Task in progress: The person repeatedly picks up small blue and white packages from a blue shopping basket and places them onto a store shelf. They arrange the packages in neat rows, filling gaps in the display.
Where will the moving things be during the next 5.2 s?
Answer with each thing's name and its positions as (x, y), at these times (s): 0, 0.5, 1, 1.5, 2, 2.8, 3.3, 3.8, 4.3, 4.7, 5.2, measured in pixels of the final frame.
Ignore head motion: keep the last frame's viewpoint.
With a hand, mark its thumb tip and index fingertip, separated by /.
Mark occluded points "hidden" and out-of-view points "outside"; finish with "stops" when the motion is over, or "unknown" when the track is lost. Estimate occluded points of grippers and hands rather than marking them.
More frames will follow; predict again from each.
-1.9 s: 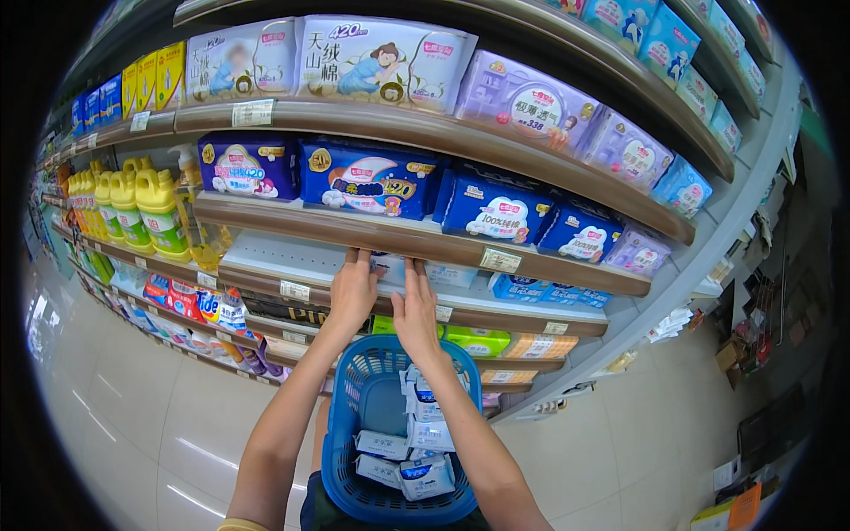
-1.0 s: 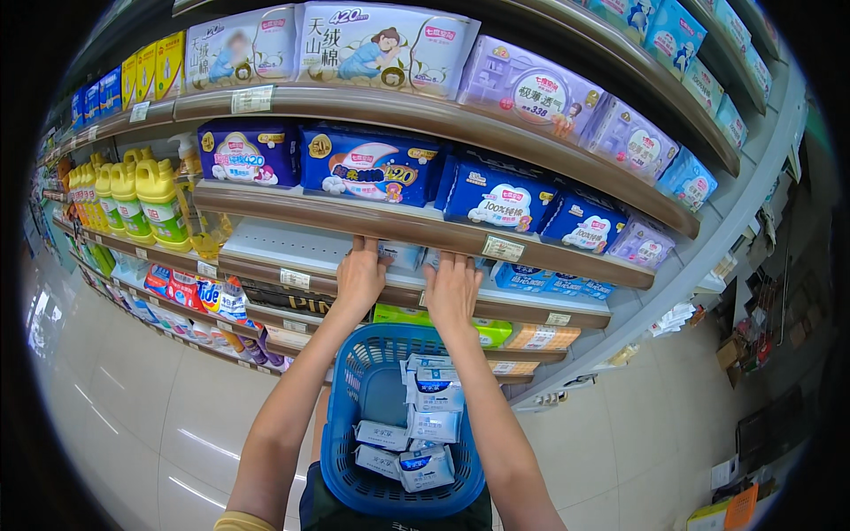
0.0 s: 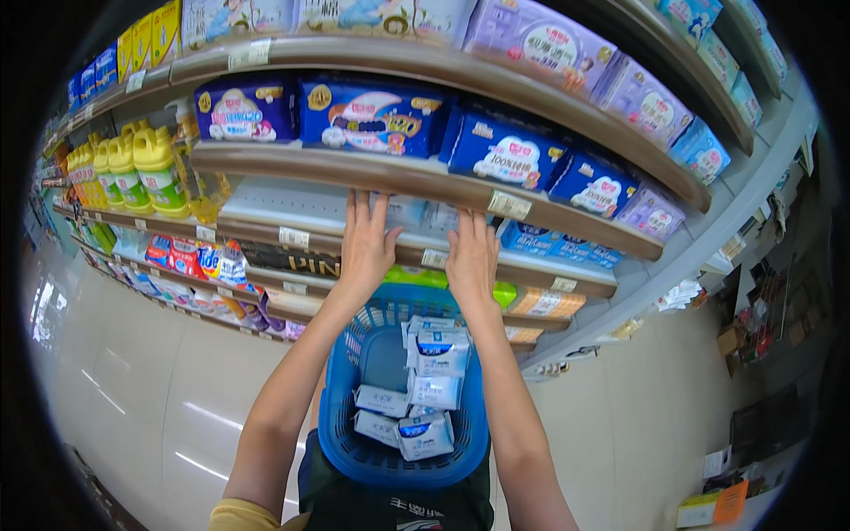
small blue and white package: (442, 219) (461, 218) stops
small blue and white package: (441, 352) (441, 352) (443, 352) (438, 356) (375, 306) (314, 194) (333, 200) stops
left hand: (395, 228)/(385, 190) (416, 369)/(406, 341) (428, 374)/(408, 339) (434, 380)/(409, 341) (389, 338)/(345, 294) (318, 211)/(291, 181) (330, 210)/(311, 173) (332, 213)/(313, 173) (402, 359)/(398, 361) (405, 428)/(397, 409) (415, 441)/(394, 427)
right hand: (453, 235)/(458, 215) (458, 367)/(465, 348) (445, 378)/(473, 349) (445, 380)/(473, 352) (399, 338)/(425, 300) (338, 240)/(358, 197) (343, 239)/(360, 196) (353, 245)/(363, 209) (425, 356)/(424, 357) (445, 422)/(442, 413) (431, 437)/(449, 415)

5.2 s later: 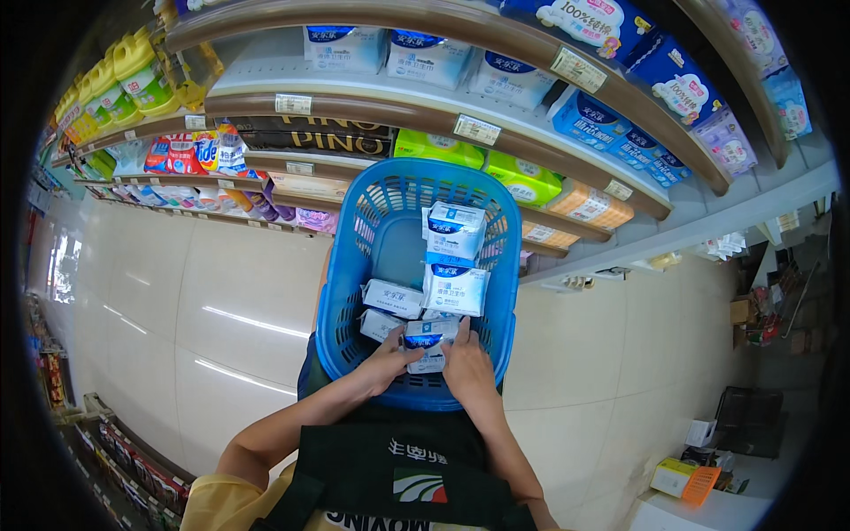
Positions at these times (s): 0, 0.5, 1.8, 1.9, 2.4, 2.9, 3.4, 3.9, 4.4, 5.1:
small blue and white package: (430, 344) (425, 303) (526, 102) (527, 103) (524, 93) (517, 93) (520, 93) (518, 84) stops
small blue and white package: (456, 289) (456, 289) (456, 289) (456, 289) (456, 289) (456, 289) (456, 289) (456, 289) (452, 286) (443, 258)
left hand: (427, 349)/(405, 329) (408, 328)/(389, 274) (483, 132)/(477, 81) (484, 130)/(478, 81) (483, 114)/(473, 70) (480, 135)/(492, 103) (488, 137)/(502, 102) (433, 259)/(432, 243) (437, 295)/(419, 268) (420, 281)/(406, 242)
right hand: (445, 346)/(468, 322) (435, 329)/(480, 291) (524, 140)/(565, 113) (525, 137)/(563, 113) (522, 129)/(563, 111) (504, 143)/(532, 116) (505, 144)/(533, 116) (478, 276)/(477, 267) (446, 308)/(471, 284) (446, 286)/(492, 249)

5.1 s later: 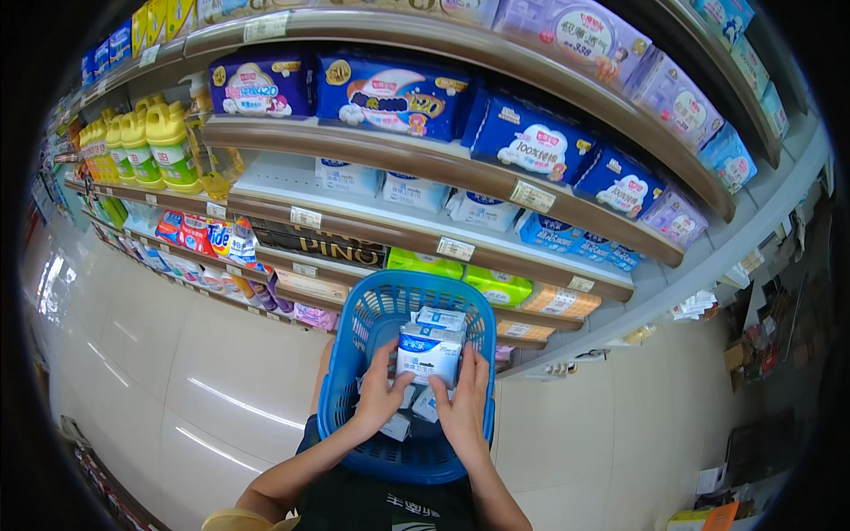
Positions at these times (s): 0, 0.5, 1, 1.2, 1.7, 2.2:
small blue and white package: (429, 354) (403, 223) (408, 204) (409, 203) (414, 200) (415, 199)
left hand: (409, 374)/(397, 340) (383, 257)/(360, 216) (385, 228)/(369, 189) (389, 222)/(373, 183) (394, 211)/(380, 175) (397, 217)/(399, 197)
right hand: (431, 377)/(470, 345) (417, 278)/(447, 236) (415, 251)/(453, 209) (414, 242)/(455, 203) (418, 232)/(457, 197) (412, 250)/(432, 213)

